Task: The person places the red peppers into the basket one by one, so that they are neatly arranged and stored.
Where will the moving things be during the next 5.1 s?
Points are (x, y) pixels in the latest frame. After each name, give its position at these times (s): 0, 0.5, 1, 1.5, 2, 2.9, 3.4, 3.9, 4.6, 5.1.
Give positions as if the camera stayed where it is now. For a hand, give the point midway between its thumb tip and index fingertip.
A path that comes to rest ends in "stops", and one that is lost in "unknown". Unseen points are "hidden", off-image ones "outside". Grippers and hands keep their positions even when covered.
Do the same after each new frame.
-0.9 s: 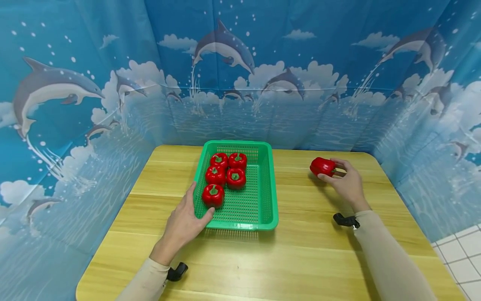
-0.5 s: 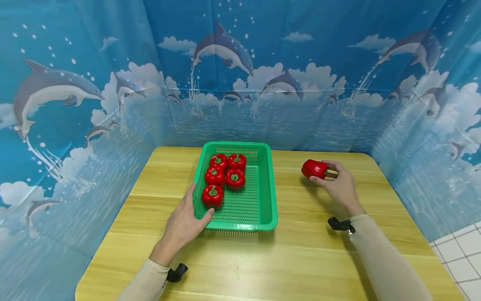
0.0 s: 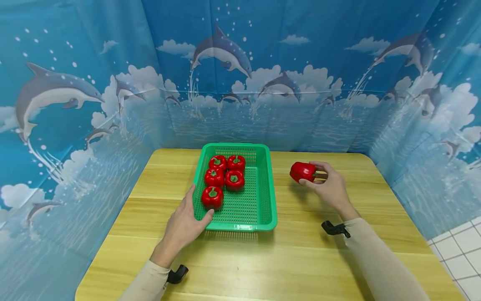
red bell pepper: (303, 172) (291, 174) (281, 175) (269, 181) (262, 186) (250, 190) (241, 191) (236, 191) (233, 195) (233, 198)
right hand: (312, 171) (301, 173) (290, 175) (278, 181) (270, 186) (258, 189) (247, 189) (241, 190) (239, 194) (240, 194)

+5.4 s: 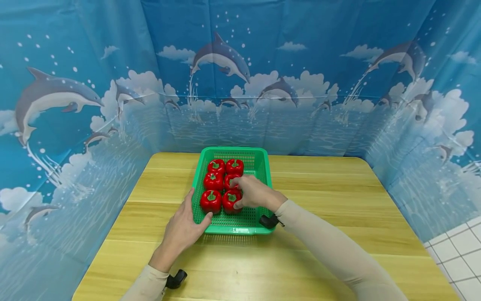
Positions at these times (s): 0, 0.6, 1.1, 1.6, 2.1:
right hand: (239, 198) (240, 196) (244, 194) (250, 193) (254, 193)

